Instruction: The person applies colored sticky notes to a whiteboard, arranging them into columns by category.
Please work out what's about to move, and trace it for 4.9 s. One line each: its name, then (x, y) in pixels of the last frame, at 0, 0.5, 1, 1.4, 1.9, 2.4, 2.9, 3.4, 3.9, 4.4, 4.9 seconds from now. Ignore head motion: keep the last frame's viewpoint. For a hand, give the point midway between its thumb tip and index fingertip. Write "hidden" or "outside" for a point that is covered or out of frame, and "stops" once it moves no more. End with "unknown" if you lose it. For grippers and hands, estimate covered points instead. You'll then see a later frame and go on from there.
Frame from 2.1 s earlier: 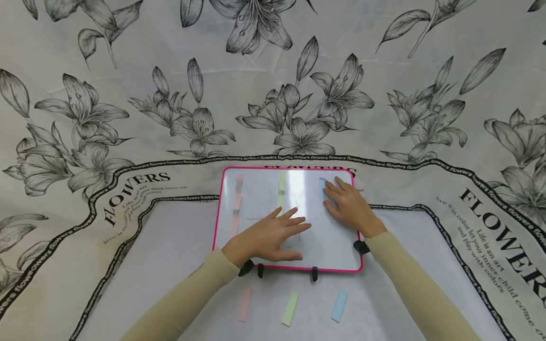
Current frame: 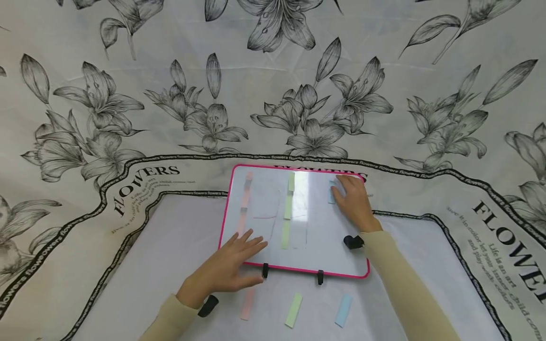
left hand: (274, 260) (275, 262) (277, 262) (277, 262) (284, 260) (315, 226) (336, 198) (335, 190) (339, 187) (340, 190) (348, 191)
right hand: (343, 182) (343, 182) (343, 178) (342, 177) (339, 184) (338, 202) stops

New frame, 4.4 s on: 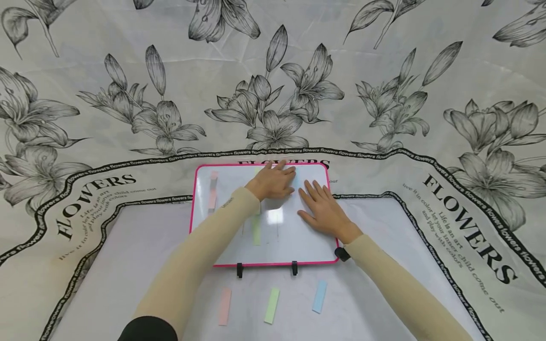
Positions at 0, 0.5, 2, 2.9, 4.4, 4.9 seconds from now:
left hand: (305, 180) (312, 180) (309, 180) (307, 182) (254, 253) (224, 283)
right hand: (308, 200) (308, 206) (309, 212) (308, 212) (325, 265) (320, 293)

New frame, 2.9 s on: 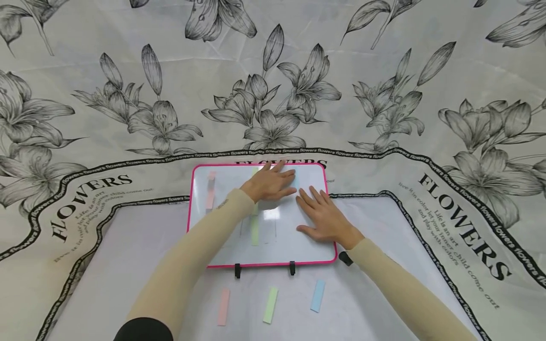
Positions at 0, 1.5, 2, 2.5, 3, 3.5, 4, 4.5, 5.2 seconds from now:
blue sticky note pad: (317, 296) (317, 296) (317, 296) (317, 296) (317, 296) (317, 296) (313, 304) (309, 303) (308, 309)
left hand: (304, 182) (252, 253) (222, 283) (224, 290) (248, 297) (257, 301) (295, 322) (311, 335) (312, 327)
right hand: (306, 211) (323, 264) (318, 292) (316, 298) (319, 298) (323, 294) (323, 290) (321, 290) (321, 294)

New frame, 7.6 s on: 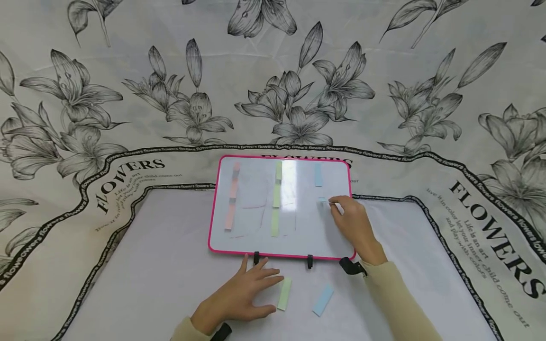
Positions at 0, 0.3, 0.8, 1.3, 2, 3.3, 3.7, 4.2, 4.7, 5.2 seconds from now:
left hand: (288, 291) (288, 289) (295, 279) (296, 276) (297, 275) (295, 276) (295, 276) (297, 269) (303, 229) (321, 215)
right hand: (339, 203) (336, 195) (334, 196) (335, 194) (332, 202) (335, 196) (333, 202) (332, 208) (330, 214) (329, 220)

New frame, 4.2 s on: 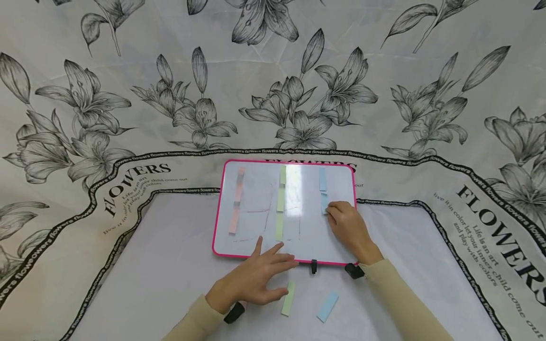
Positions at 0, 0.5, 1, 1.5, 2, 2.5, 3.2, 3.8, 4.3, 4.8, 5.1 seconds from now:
left hand: (301, 273) (306, 233) (325, 219) (338, 211) (340, 209) unknown
right hand: (336, 212) (334, 218) (333, 224) (333, 227) (334, 229) (334, 229) (334, 231) (352, 267) (339, 294) (325, 305) (329, 306)

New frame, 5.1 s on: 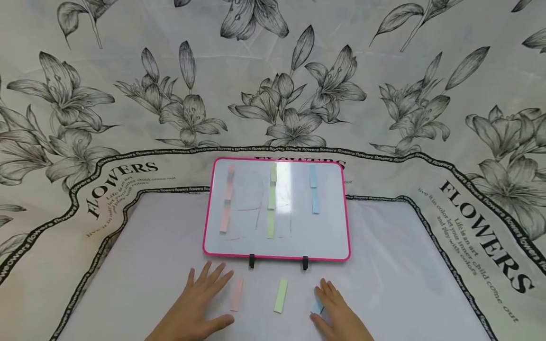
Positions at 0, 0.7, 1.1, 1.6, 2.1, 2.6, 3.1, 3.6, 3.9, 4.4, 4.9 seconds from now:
blue sticky note: hidden hidden hidden hidden (324, 304) (320, 300) (317, 293) (319, 290) (321, 283) (335, 261) (336, 238)
left hand: (244, 292) (258, 298) (255, 299) (281, 306) (322, 337) (322, 336) (325, 328) (327, 325) (325, 326) (323, 326) (316, 332)
right hand: (321, 301) (322, 303) (330, 297) (336, 299) (336, 298) (332, 296) (330, 293) (331, 288) (334, 277) (348, 260) (351, 241)

